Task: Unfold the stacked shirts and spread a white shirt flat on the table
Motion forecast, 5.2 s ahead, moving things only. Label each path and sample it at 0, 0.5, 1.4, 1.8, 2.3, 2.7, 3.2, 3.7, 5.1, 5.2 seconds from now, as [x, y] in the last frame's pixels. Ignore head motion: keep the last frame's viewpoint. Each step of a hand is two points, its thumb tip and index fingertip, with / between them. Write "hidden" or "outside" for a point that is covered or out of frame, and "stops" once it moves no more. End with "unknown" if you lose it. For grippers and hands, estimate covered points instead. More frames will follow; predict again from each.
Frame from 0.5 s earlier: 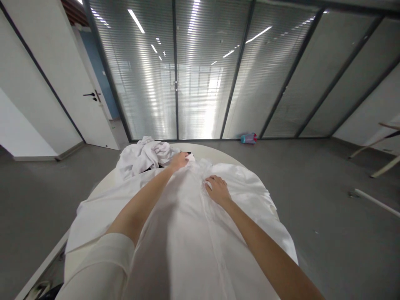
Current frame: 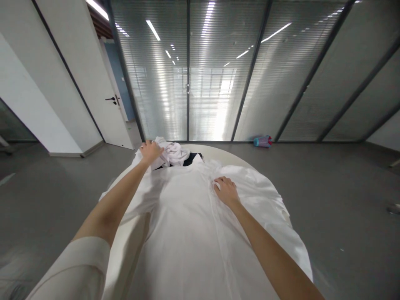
white button-up shirt: [164, 153] [168, 124] [189, 190] [182, 193] [199, 195] [197, 192] [199, 205] [189, 204] [195, 234] [196, 230]
left hand: [163, 149]/[156, 145] [167, 101]/[167, 99] [166, 177]/[164, 168] [149, 183]/[146, 178] [150, 194]/[149, 187] [140, 187]/[136, 180] [122, 200]/[125, 195] [151, 200]/[158, 194] [197, 190]/[202, 189] [180, 177]/[184, 174]
right hand: [216, 185]/[214, 182] [216, 185]/[215, 182] [215, 180]/[215, 184] [193, 206]/[191, 195] [271, 170]/[269, 170] [254, 167]/[253, 168] [277, 152]/[275, 152] [214, 212]/[221, 211] [233, 255]/[234, 258] [253, 235]/[252, 232]

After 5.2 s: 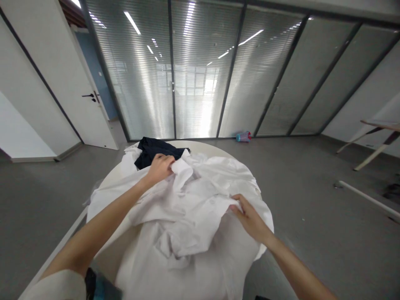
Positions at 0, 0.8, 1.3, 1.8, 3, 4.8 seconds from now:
white button-up shirt: [188, 208] [182, 203] [181, 198] [181, 203] [162, 158] [198, 216]
left hand: [171, 167]/[174, 165] [162, 207]/[163, 205] [152, 208]/[155, 202] [145, 216]/[145, 209] [117, 151]/[63, 142] unknown
right hand: [231, 203]/[231, 202] [226, 213]/[225, 212] [227, 193]/[227, 196] [224, 207]/[221, 207] [232, 133]/[268, 103] [234, 182]/[234, 181]

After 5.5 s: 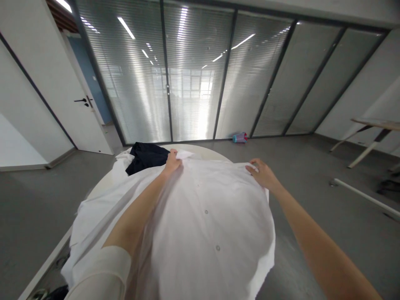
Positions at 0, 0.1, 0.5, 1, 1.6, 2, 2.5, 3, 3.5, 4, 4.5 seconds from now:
white button-up shirt: [197, 217] [198, 217] [196, 222] [195, 222] [198, 223] [198, 219] [196, 223] [188, 225] [186, 225] stops
left hand: [179, 161]/[177, 153] [181, 168]/[178, 158] [179, 161]/[177, 161] [181, 167]/[174, 157] [211, 171]/[212, 172] [210, 160]/[213, 159] [212, 172]/[215, 170] [145, 190]/[145, 185] [73, 270]/[71, 258] [73, 275]/[75, 273] [13, 239]/[6, 242]
right hand: [246, 169]/[248, 168] [245, 178]/[249, 179] [253, 182]/[255, 186] [258, 193]/[258, 190] [277, 222]/[271, 226] [316, 180]/[313, 184] [266, 174]/[264, 173] [188, 166]/[185, 166] [150, 178]/[148, 177] [137, 188]/[137, 189] [134, 171]/[134, 173]

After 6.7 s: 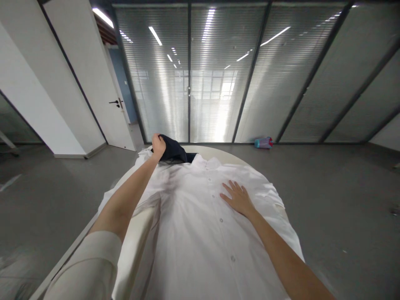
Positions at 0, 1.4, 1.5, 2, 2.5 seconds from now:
dark navy shirt: [172, 152] [210, 215] [215, 218] [208, 246] [227, 231]
left hand: [159, 137]/[162, 135] [160, 178]/[163, 167] [158, 171]/[160, 165] [217, 191]/[227, 190] [195, 229]/[193, 197]
right hand: [221, 194]/[223, 184] [255, 177]/[255, 176] [276, 189]/[277, 189] [220, 199]/[219, 184] [278, 171]/[279, 169]

